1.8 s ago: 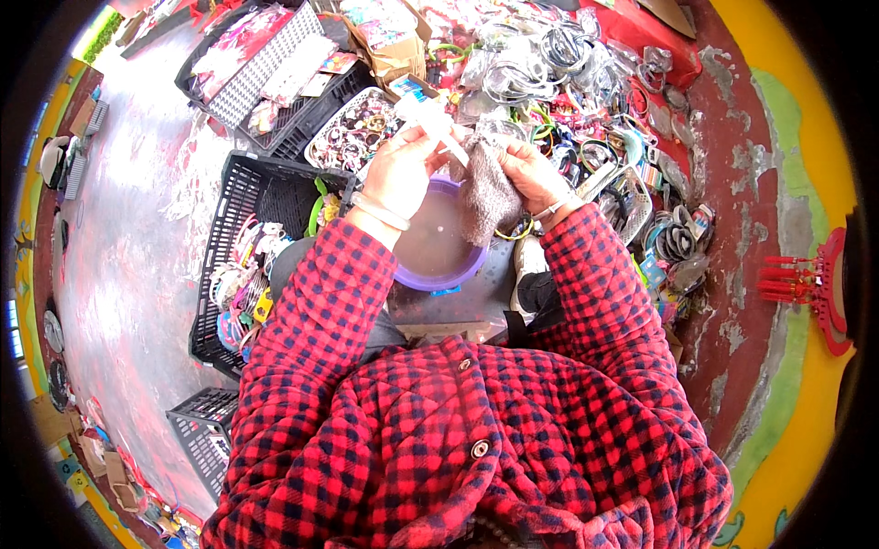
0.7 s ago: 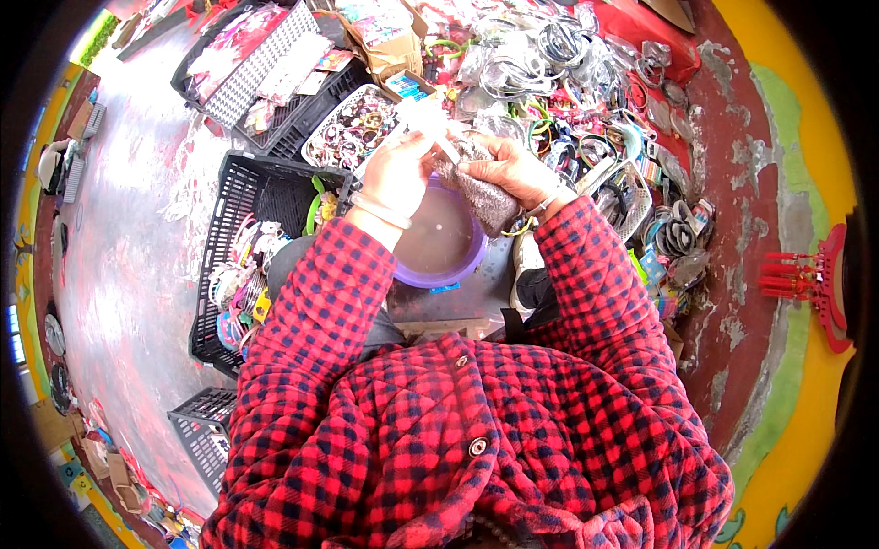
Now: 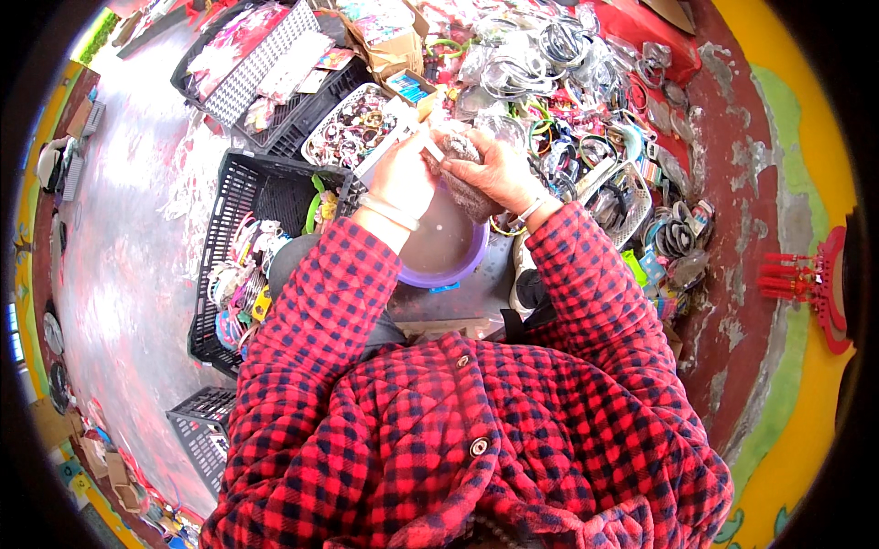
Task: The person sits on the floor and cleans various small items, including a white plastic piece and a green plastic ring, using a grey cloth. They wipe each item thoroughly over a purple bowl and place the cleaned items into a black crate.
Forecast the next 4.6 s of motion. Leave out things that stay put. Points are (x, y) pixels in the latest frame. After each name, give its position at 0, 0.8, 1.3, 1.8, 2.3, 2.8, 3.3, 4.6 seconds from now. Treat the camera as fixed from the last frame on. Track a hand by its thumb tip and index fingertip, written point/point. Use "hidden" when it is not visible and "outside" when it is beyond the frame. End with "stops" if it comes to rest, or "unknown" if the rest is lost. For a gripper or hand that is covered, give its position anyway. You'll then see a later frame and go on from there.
grey cloth: (464, 176) (458, 141) (462, 172) (494, 162) (491, 138) (482, 162) (529, 132) (522, 136)
white plastic headband with bow: (423, 135) (404, 132) (402, 135) (424, 128) (447, 111) (445, 115) (449, 117) (442, 111)
left hand: (421, 129)/(445, 126) (380, 117)/(391, 115) (357, 106)/(362, 109) (394, 107)/(413, 111) (459, 147)/(473, 133) (460, 162)/(464, 153) (460, 158)/(475, 142) (433, 125)/(446, 152)
right hand: (449, 165)/(444, 140) (460, 139)/(460, 111) (458, 154)/(462, 131) (503, 121)/(498, 112) (497, 129)/(492, 103) (479, 151)/(466, 123) (533, 114)/(523, 91) (534, 114)/(524, 91)

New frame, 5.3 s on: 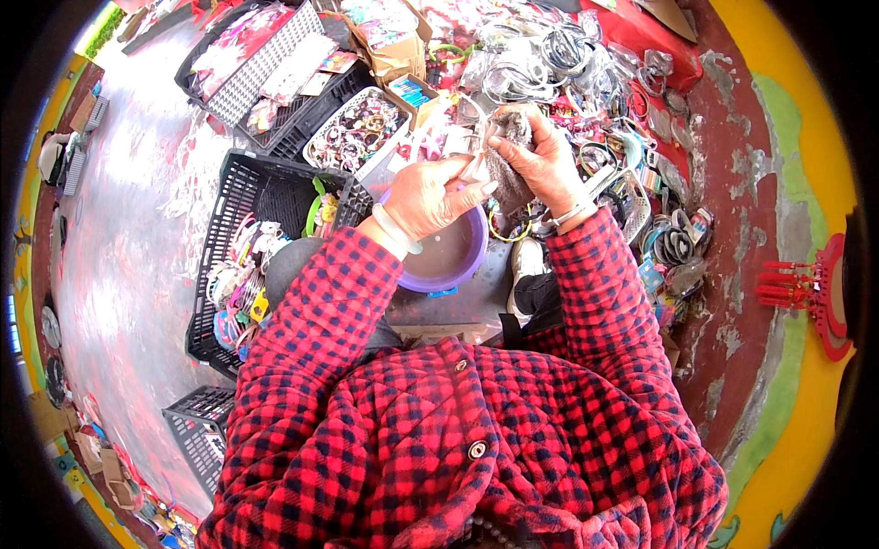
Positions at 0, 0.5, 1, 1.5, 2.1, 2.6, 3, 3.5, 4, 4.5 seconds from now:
grey cloth: (507, 162) (522, 162) (503, 157) (534, 154) (530, 141) (458, 178) (471, 181) (459, 178) stops
white plastic headband with bow: (453, 132) (459, 141) (457, 144) (448, 137) (424, 127) (429, 129) (432, 125) (432, 125) (432, 130) (434, 134)
left hand: (489, 190)/(480, 175) (471, 165)/(479, 148) (483, 187)/(483, 179) (442, 138)/(463, 146) (423, 137)/(439, 130) (441, 142)/(455, 129) (425, 131)/(442, 129) (427, 136)/(437, 125) (439, 142)/(443, 127) (446, 145)/(452, 129)
right hand: (495, 140)/(498, 117) (540, 107)/(523, 108) (489, 135)/(504, 131) (562, 107)/(550, 107) (535, 117)/(534, 112) (461, 155)/(466, 147) (468, 151)/(466, 139) (473, 149)/(462, 140) (463, 153)/(466, 152) (466, 150)/(469, 149)

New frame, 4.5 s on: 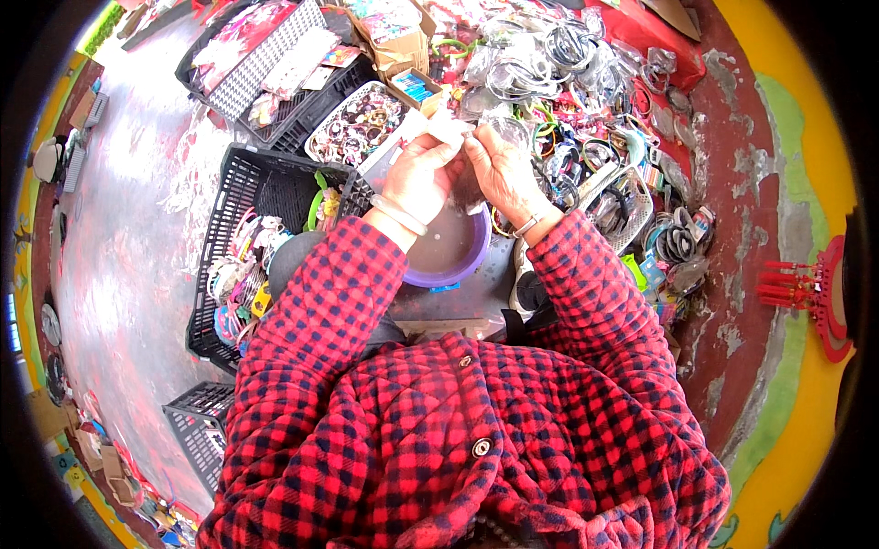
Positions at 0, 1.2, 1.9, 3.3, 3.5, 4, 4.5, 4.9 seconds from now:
grey cloth: (467, 178) (464, 189) (449, 182) (456, 180) (472, 190) (498, 161) (479, 168) (469, 151)
white plastic headband with bow: (439, 128) (429, 125) (420, 132) (417, 136) (412, 116) (428, 95) (451, 107) (450, 106)
left hand: (451, 139)/(457, 123) (427, 129)/(452, 127) (393, 110)/(416, 119) (373, 98)/(372, 121) (352, 95)/(352, 125) (437, 134)/(447, 137) (462, 173)/(471, 166) (464, 174)/(482, 155)
right hand: (471, 144)/(474, 144) (454, 155)/(456, 152) (452, 171)/(460, 167) (460, 192)/(463, 180) (482, 166)/(478, 158) (528, 121)/(515, 101) (489, 142)/(480, 115) (489, 154)/(477, 126)

